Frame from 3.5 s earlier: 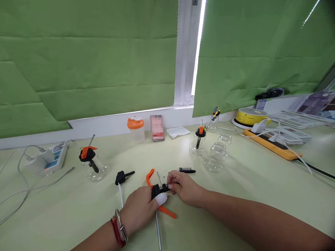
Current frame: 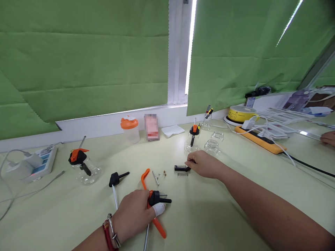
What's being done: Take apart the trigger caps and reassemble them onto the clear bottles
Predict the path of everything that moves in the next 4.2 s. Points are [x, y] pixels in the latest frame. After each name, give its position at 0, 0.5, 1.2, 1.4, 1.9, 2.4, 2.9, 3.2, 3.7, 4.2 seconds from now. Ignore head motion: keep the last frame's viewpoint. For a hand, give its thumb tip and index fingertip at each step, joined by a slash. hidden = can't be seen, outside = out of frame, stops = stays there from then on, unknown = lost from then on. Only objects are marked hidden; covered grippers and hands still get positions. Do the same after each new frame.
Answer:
black cap with metal spout: [154, 198] [155, 198] [154, 198] [155, 199] [157, 195] [172, 224] [172, 233] [163, 199] [178, 169] [164, 191]
black pump tube with spring: [188, 169] [179, 176] [182, 173] [183, 172] [185, 170] stops
short metal pin: [163, 195] [163, 195] [163, 196] [164, 197] [165, 197] [169, 211] [152, 183] [154, 189] stops
orange trigger lever: [158, 224] [158, 225] [157, 227] [156, 230] [149, 215] [172, 216] [174, 225] [152, 215] [136, 191] [139, 184]
left hand: [161, 204]/[149, 211] [161, 204]/[149, 211] [161, 205]/[149, 211] [161, 206]/[150, 211] [159, 203]/[151, 207] [166, 240]/[163, 233] [167, 247]/[165, 238] [165, 209]/[164, 201] [135, 175]/[136, 179] [161, 202]/[159, 175]
right hand: [186, 163]/[195, 169] [180, 181]/[183, 179] [180, 173]/[171, 162] [180, 174]/[171, 162] [171, 203]/[176, 210] [164, 203]/[169, 205] [157, 194]/[153, 191] [160, 195]/[154, 195] [174, 160]/[176, 168] [162, 189]/[162, 187]

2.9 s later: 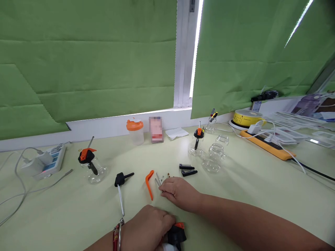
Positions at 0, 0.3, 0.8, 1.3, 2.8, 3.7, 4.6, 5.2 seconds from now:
black cap with metal spout: [177, 235] [167, 200] [182, 171] [169, 193] [109, 181] stops
orange trigger lever: [180, 225] [158, 215] [142, 191] [146, 184] [146, 184] hidden hidden hidden
black cap with orange trigger: [86, 156] [86, 156] [86, 156] [86, 156] [89, 157] [148, 187] [146, 184] [145, 183]
clear bottle: [96, 172] [96, 172] [96, 172] [96, 172] [98, 170] [152, 227] [144, 225] [143, 225]
black pump tube with spring: [94, 169] [94, 169] [94, 169] [94, 169] hidden [149, 228] [143, 223] [143, 223]
left hand: [172, 249]/[169, 240] [169, 211]/[169, 202] [140, 176]/[140, 180] [166, 204]/[164, 177] [100, 158]/[90, 146] [157, 187]/[156, 178] [153, 182]/[153, 176] [153, 181]/[154, 176]
right hand: [161, 195]/[157, 193] [165, 196]/[159, 196] [179, 162]/[181, 170] [167, 190]/[166, 188] [164, 217]/[161, 212] [178, 166]/[181, 184] [176, 175]/[176, 174] [175, 178]/[177, 176]

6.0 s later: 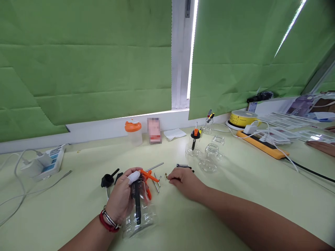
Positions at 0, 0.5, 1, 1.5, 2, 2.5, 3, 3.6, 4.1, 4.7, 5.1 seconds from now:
black cap with orange trigger: [138, 176] [136, 175] [136, 175] [136, 176] [133, 174] [138, 189] [137, 187] [135, 185] [139, 189] [132, 185] [134, 184]
clear bottle: [139, 210] [138, 209] [138, 209] [138, 210] [155, 194] [165, 192] [162, 192] [161, 182] [165, 188] [188, 182] [239, 174]
black pump tube with spring: [138, 208] [138, 207] [138, 208] [138, 208] [152, 193] [162, 192] [160, 187] [158, 182] [162, 187] [153, 180] [158, 179]
left hand: [142, 172]/[141, 169] [141, 172]/[140, 169] [142, 173]/[141, 170] [142, 173]/[141, 169] [137, 170]/[137, 163] [146, 179]/[142, 190] unknown
right hand: [171, 180]/[167, 183] [170, 183]/[168, 188] [170, 181]/[167, 182] [170, 181]/[169, 186] [170, 199]/[161, 191] [169, 186]/[164, 179] [168, 212]/[159, 192] [172, 191]/[165, 164] [172, 184]/[167, 165] [198, 189]/[191, 184] [236, 186]/[243, 170]

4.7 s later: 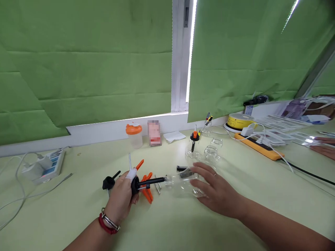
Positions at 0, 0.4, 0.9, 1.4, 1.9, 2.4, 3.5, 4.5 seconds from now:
black cap with orange trigger: [135, 185] [137, 185] [141, 187] [147, 198] [157, 192] [156, 197] [158, 195] [157, 193]
clear bottle: [189, 183] [238, 175] [232, 166] stops
black pump tube with spring: [155, 181] [159, 180] [165, 180] [166, 196] [173, 188] [170, 191] [172, 188] [172, 186]
left hand: [139, 171]/[136, 183] [140, 171]/[139, 182] [142, 173]/[144, 183] [145, 179]/[146, 172] [164, 203]/[158, 198] [163, 204]/[153, 210] [164, 199]/[154, 208] [162, 195]/[154, 204]
right hand: [199, 189]/[192, 184] [235, 186]/[241, 171] [227, 175]/[239, 157] [174, 200]/[160, 194] [173, 187]/[178, 198] [172, 193]/[175, 199] [170, 193]/[169, 188] [169, 190]/[169, 186]

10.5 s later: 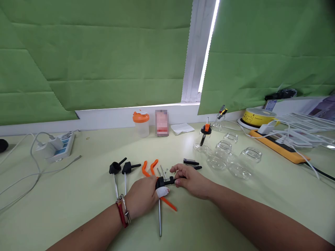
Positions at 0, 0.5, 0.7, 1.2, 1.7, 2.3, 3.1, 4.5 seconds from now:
black pump tube with spring: [175, 179] [176, 178] [176, 178] [176, 177] [179, 180] [192, 168] [195, 165] [190, 169]
right hand: [175, 184]/[170, 174] [174, 183]/[173, 178] [174, 182]/[173, 177] [174, 182]/[173, 177] [177, 184]/[178, 181] [193, 175]/[194, 176] [197, 165]/[201, 167] [190, 175]/[186, 163]

